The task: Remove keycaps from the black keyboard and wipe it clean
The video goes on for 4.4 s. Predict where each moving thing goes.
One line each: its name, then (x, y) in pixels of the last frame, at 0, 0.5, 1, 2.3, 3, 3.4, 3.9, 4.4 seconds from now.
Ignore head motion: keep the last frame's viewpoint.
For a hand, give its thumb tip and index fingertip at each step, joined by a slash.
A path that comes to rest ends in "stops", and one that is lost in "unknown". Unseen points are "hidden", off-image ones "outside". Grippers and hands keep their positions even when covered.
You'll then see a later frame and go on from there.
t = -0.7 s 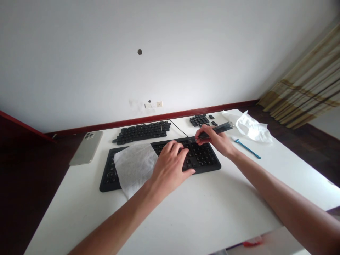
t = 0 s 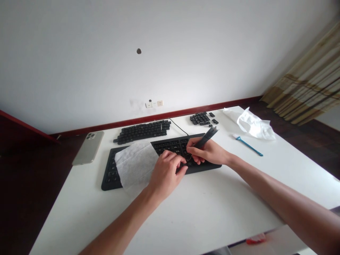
black keycap puller: (205, 139) (201, 145) (204, 149) (202, 160) (201, 155) (203, 157) (204, 154) (209, 151)
left hand: (185, 166)/(186, 165) (185, 166)/(184, 167) (184, 167)/(184, 167) (187, 167)/(185, 167) (189, 166)/(186, 155) (191, 167)/(189, 151) stops
right hand: (186, 150)/(191, 154) (183, 157)/(191, 161) (186, 159)/(190, 162) (184, 168)/(193, 172) (183, 158)/(190, 168) (184, 157)/(192, 167) (186, 155)/(194, 165) (190, 149)/(197, 163)

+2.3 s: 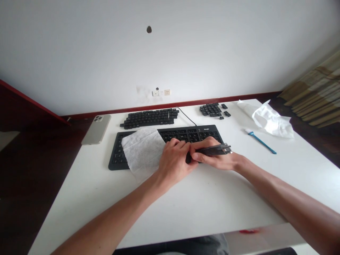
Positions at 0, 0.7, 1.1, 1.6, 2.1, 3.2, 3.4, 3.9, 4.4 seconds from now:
black keycap puller: (211, 150) (210, 145) (212, 148) (213, 145) (220, 142) (211, 139) (210, 139) (214, 141) (213, 140)
left hand: (192, 157)/(191, 156) (195, 155)/(193, 144) (197, 157)/(196, 142) (196, 157)/(197, 142) (196, 155)/(197, 141) (190, 155)/(190, 155) stops
right hand: (191, 157)/(200, 161) (190, 147)/(197, 157) (191, 147)/(198, 157) (193, 144)/(201, 155) (198, 138)/(205, 153) (192, 144)/(203, 153) (192, 145)/(203, 155) stops

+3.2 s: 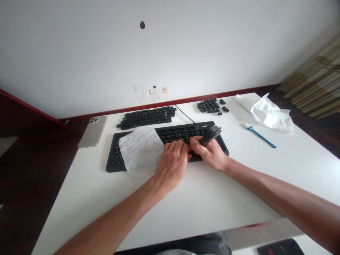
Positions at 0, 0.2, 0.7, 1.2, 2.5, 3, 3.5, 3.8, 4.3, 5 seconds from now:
black keycap puller: (209, 136) (208, 137) (212, 138) (211, 137) (197, 141) (229, 109) (227, 109) (224, 113) (225, 108) (217, 125)
small black keycap: hidden hidden hidden hidden (186, 147) (221, 118) (217, 119) (217, 119) (217, 116) (217, 116)
left hand: (188, 153)/(188, 153) (187, 154)/(187, 154) (192, 153)/(188, 154) (191, 156)/(190, 154) (189, 148)/(186, 146) (190, 157)/(198, 151) (191, 158)/(198, 153) (191, 158)/(199, 152) (191, 158)/(200, 150) (191, 155)/(193, 148)
right hand: (190, 142)/(201, 151) (189, 143)/(202, 153) (190, 144)/(200, 156) (192, 143)/(201, 154) (187, 152)/(188, 148) (218, 115)/(222, 117) (219, 115)/(224, 118) (218, 119)/(219, 119) (220, 112)/(221, 112) (200, 127)/(201, 137)

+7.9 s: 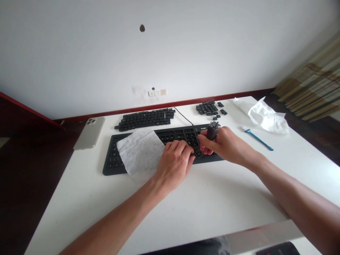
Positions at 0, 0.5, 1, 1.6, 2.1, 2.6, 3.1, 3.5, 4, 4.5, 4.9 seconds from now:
black keycap puller: (211, 132) (207, 134) (206, 130) (205, 136) (208, 136) (204, 136) (208, 135) (221, 132) (213, 133) (212, 137) (208, 131)
left hand: (192, 156)/(193, 154) (192, 156)/(193, 155) (197, 160)/(195, 154) (196, 156)/(197, 153) (193, 156)/(194, 151) (193, 155)/(194, 148) (197, 158)/(199, 142) (195, 156)/(197, 150) (194, 155)/(195, 155) stops
right hand: (197, 138)/(206, 151) (197, 138)/(208, 152) (195, 139)/(200, 147) (194, 140)/(202, 150) (191, 143)/(199, 151) (191, 144)/(199, 151) (190, 146)/(199, 152) (197, 139)/(204, 150) (194, 146)/(205, 155) (198, 149)/(207, 157) (196, 147)/(206, 152)

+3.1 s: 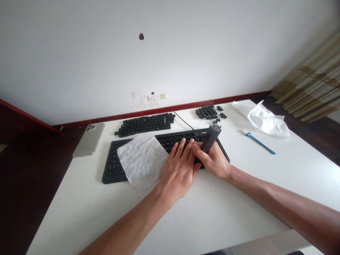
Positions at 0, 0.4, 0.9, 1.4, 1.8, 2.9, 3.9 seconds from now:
black keycap puller: (209, 140) (222, 137) (214, 138) (213, 142) (209, 136) (216, 145) (225, 132)
left hand: (199, 164)/(200, 147) (197, 161)/(199, 155) (195, 161)/(197, 161) stops
right hand: (191, 151)/(201, 157) (198, 144)/(206, 155) (195, 151)/(207, 160) (199, 154)/(210, 163) (197, 152)/(208, 158) (195, 152)/(205, 161) (198, 143)/(211, 153)

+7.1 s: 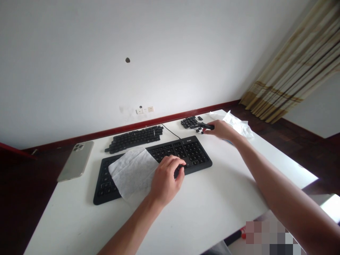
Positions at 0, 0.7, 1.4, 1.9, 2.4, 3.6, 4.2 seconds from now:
black keycap puller: (207, 127) (213, 115) (208, 140) (203, 141) (202, 141) (199, 145) (200, 148)
left hand: (181, 168)/(186, 166) (182, 168)/(188, 166) (187, 170)/(189, 163) (187, 167)/(188, 166) (187, 167)/(188, 166) (187, 167)/(186, 167) (192, 167)/(189, 152)
right hand: (204, 132)/(205, 132) (207, 117)/(206, 121) (194, 145)/(195, 153) (192, 149)/(194, 157) (191, 150)/(194, 157) (187, 153)/(195, 165) (183, 156)/(193, 167)

